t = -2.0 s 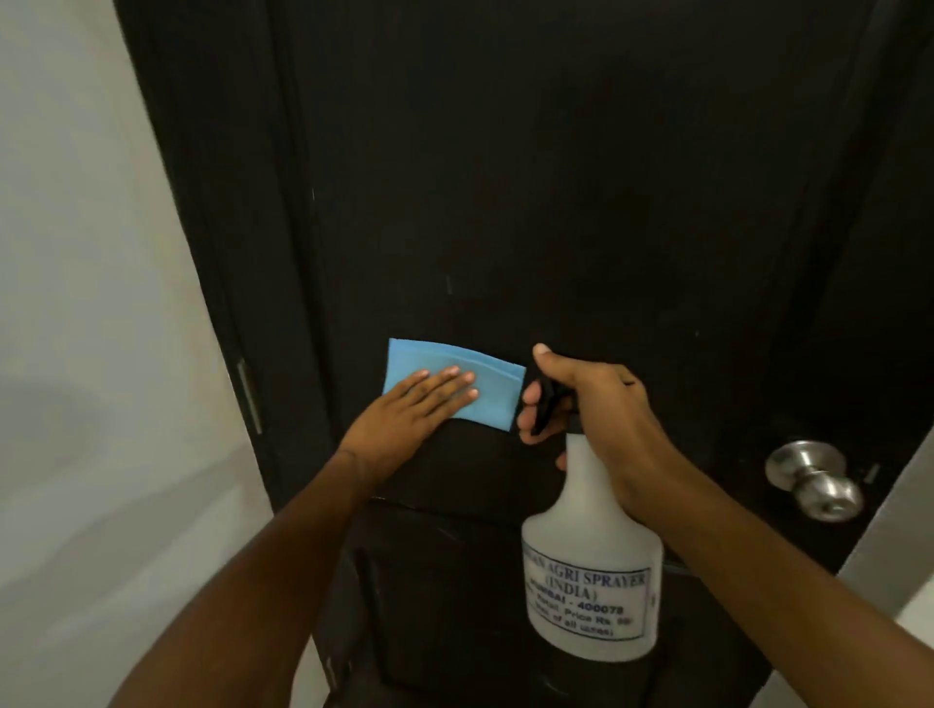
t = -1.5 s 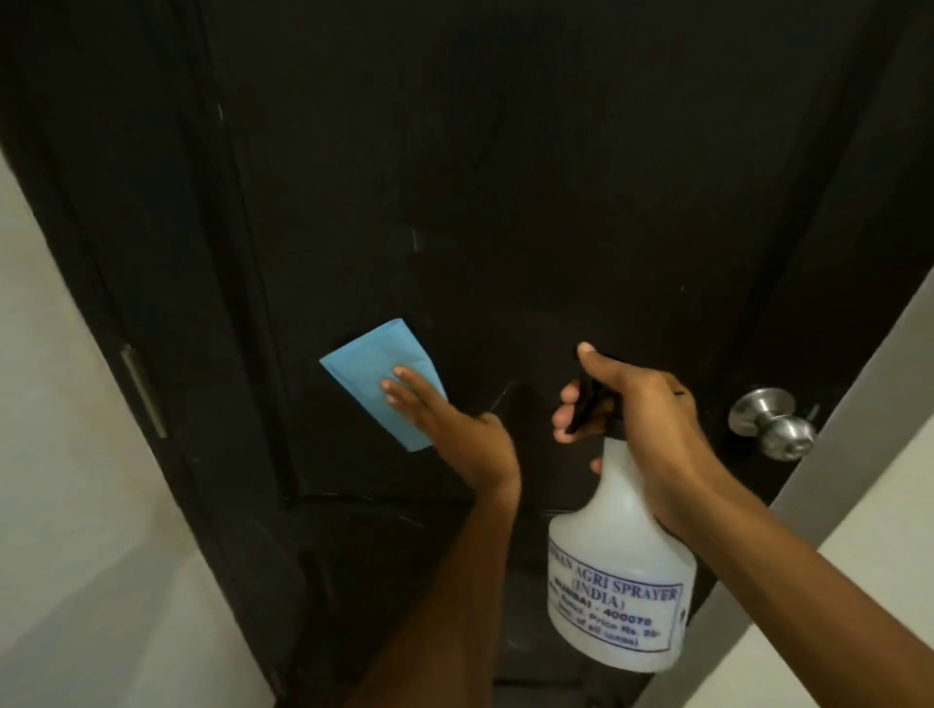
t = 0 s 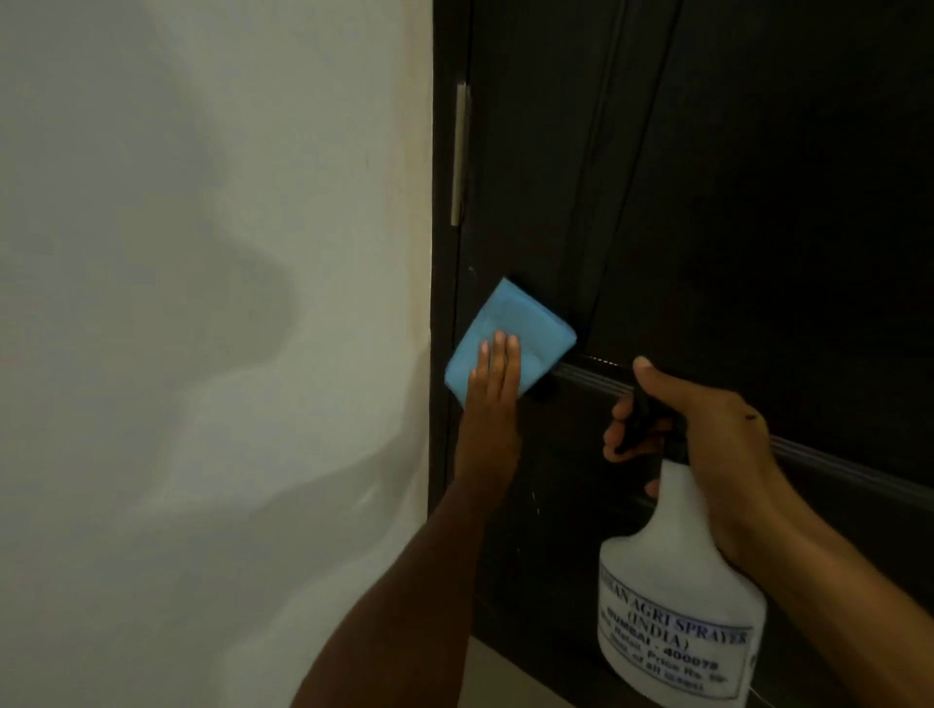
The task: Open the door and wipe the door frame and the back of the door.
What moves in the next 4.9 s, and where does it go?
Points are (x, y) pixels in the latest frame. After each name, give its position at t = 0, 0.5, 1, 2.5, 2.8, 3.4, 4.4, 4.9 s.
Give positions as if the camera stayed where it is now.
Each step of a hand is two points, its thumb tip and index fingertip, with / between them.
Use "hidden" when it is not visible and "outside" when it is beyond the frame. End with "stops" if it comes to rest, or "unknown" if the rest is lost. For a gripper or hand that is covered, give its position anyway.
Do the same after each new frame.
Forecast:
blue cleaning cloth: (509, 339) (511, 372) (767, 468) (845, 693) (878, 689) outside outside outside
white spray bottle with black trigger: (679, 577) (788, 636) outside outside outside outside outside outside
left hand: (515, 407)/(509, 347) (574, 390)/(515, 361) (719, 504)/(800, 512) outside outside outside outside outside
right hand: (633, 364)/(609, 412) (752, 415)/(711, 464) (883, 671)/(814, 617) outside outside outside outside outside

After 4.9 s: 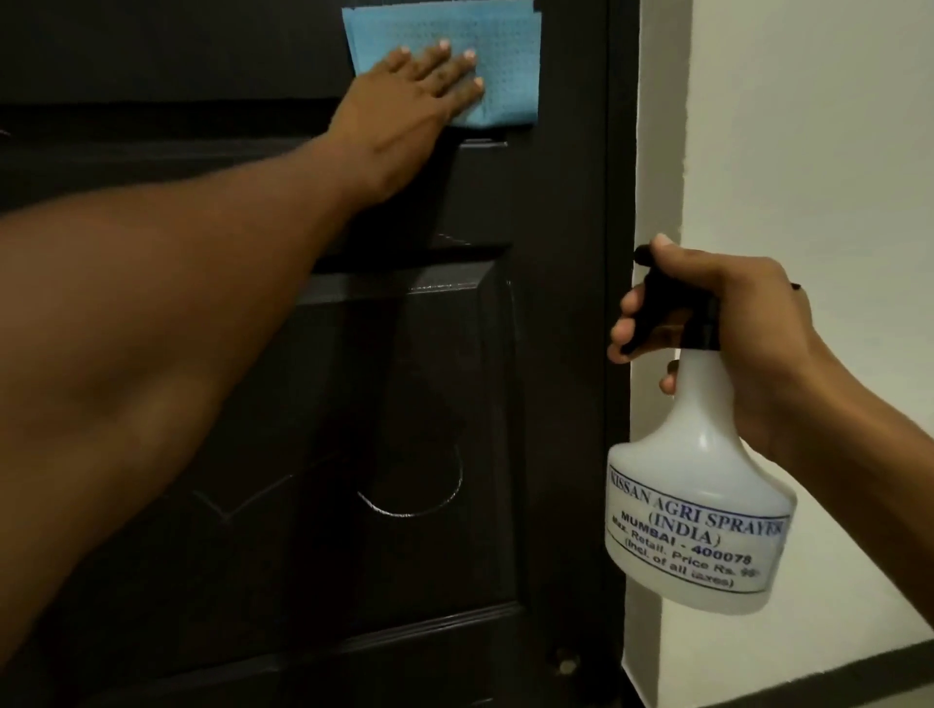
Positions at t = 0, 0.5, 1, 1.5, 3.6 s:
blue cleaning cloth: (452, 61) (568, 411) (400, 447) (345, 206) (453, 483)
white spray bottle with black trigger: (700, 470) (678, 548) (469, 575) (488, 547) (479, 603)
left hand: (425, 125)/(476, 66) (544, 459)/(585, 420) (332, 491)/(405, 471) (361, 267)/(415, 216) (414, 557)/(474, 527)
right hand: (656, 243)/(624, 306) (616, 334)/(595, 391) (422, 383)/(409, 438) (451, 329)/(433, 384) (404, 373)/(390, 421)

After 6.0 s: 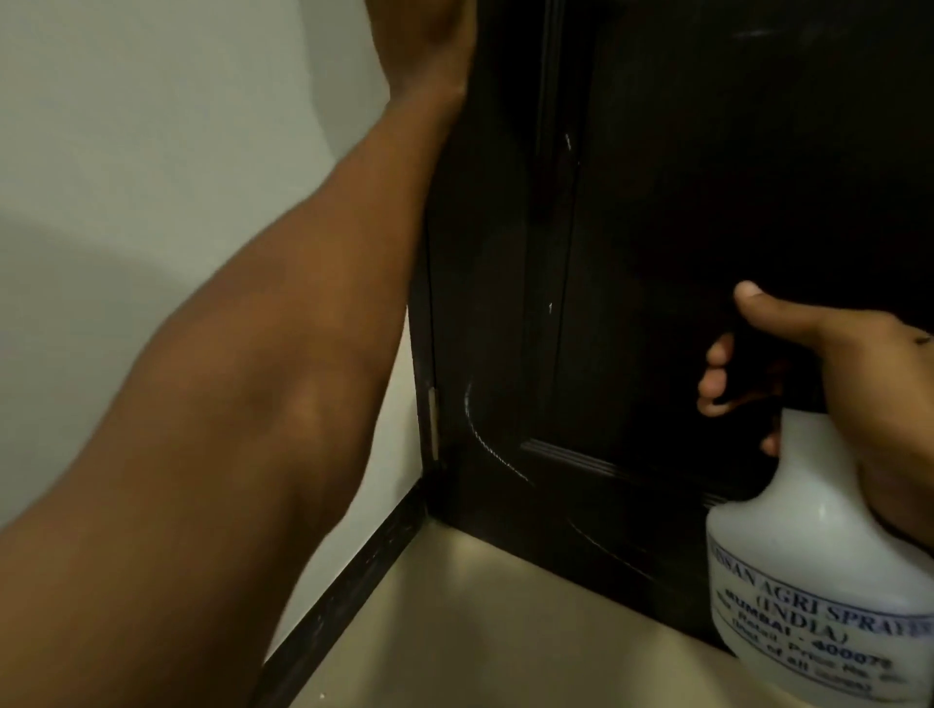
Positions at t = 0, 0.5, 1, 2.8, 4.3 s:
blue cleaning cloth: hidden (500, 296) (483, 446) outside (557, 405)
white spray bottle with black trigger: (817, 555) (752, 562) (820, 635) outside outside
left hand: (441, 44)/(444, 73) (501, 324)/(471, 285) (526, 446)/(514, 442) outside (591, 423)/(530, 409)
right hand: (731, 290)/(701, 360) (663, 316)/(639, 382) (692, 336)/(670, 414) outside outside

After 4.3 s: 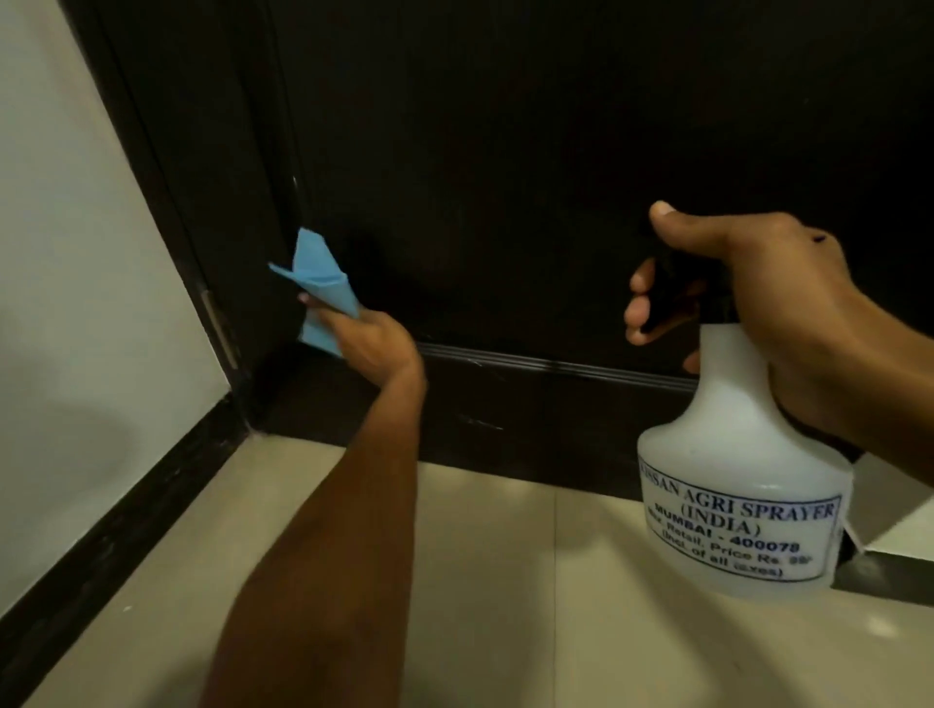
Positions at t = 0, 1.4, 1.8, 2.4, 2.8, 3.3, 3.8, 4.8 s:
blue cleaning cloth: (321, 286) hidden hidden outside hidden hidden hidden hidden
white spray bottle with black trigger: (741, 460) outside outside hidden hidden hidden hidden hidden
right hand: (653, 216)/(628, 283) outside outside unknown

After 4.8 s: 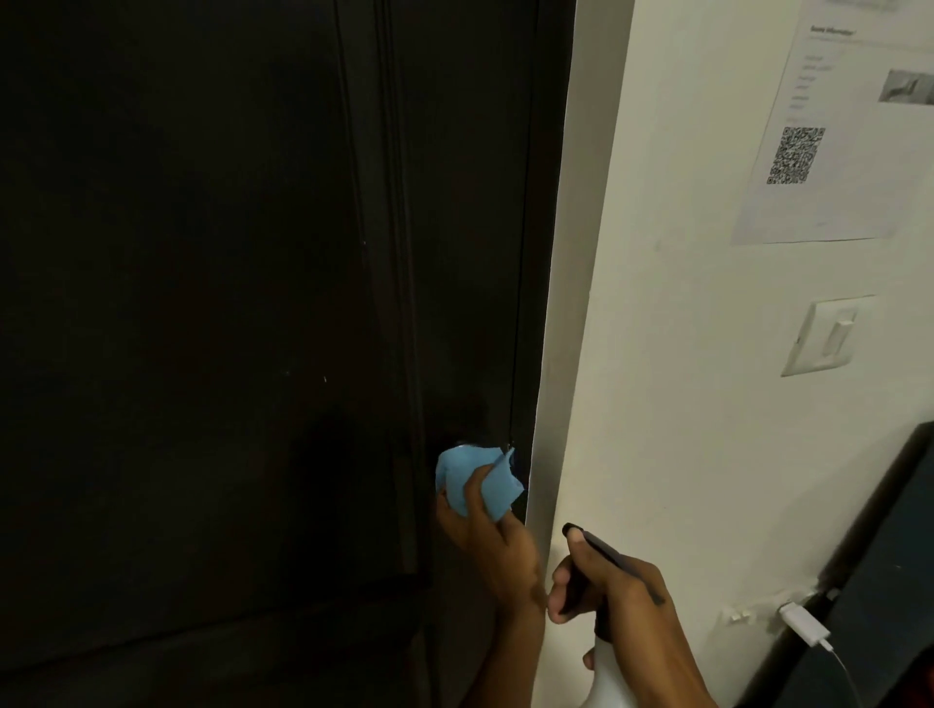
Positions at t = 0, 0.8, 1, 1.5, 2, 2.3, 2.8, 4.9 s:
blue cleaning cloth: (479, 479) (447, 496) (466, 493) (464, 491) (476, 497) (481, 501) (471, 498) hidden
white spray bottle with black trigger: (606, 654) (606, 671) (646, 694) (721, 671) (712, 603) (702, 593) (710, 579) outside
dark wooden door with silver knob: (248, 336) (248, 336) (248, 336) (248, 336) (248, 336) (248, 336) (260, 317) hidden
left hand: (516, 471)/(461, 456) (459, 493)/(455, 491) (460, 468)/(464, 475) (480, 460)/(444, 483) (479, 471)/(439, 476) (493, 488)/(456, 479) (465, 474)/(478, 483) unknown
right hand: (567, 535)/(554, 587) (559, 495)/(538, 543) (597, 504)/(575, 563) (646, 489)/(634, 553) (623, 478)/(636, 532) (624, 482)/(631, 537) (638, 474)/(644, 534) (176, 688)/outside

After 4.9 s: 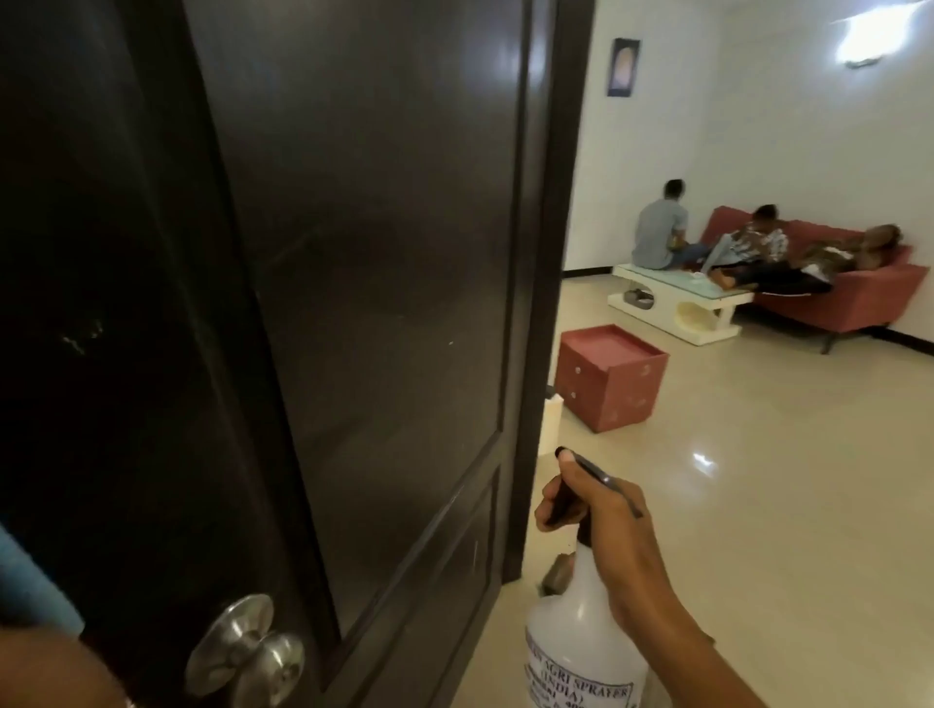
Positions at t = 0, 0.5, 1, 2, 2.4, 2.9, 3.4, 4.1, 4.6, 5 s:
blue cleaning cloth: hidden hidden (236, 631) (474, 685) outside (872, 679) outside outside outside outside
white spray bottle with black trigger: (584, 628) (507, 509) (452, 425) (600, 487) (688, 475) (746, 444) (751, 423) (790, 427) (813, 435) (853, 450)
dark wooden door with silver knob: (336, 336) (336, 336) (344, 304) (570, 374) (703, 354) (765, 318) (776, 298) (838, 284) (874, 289) outside

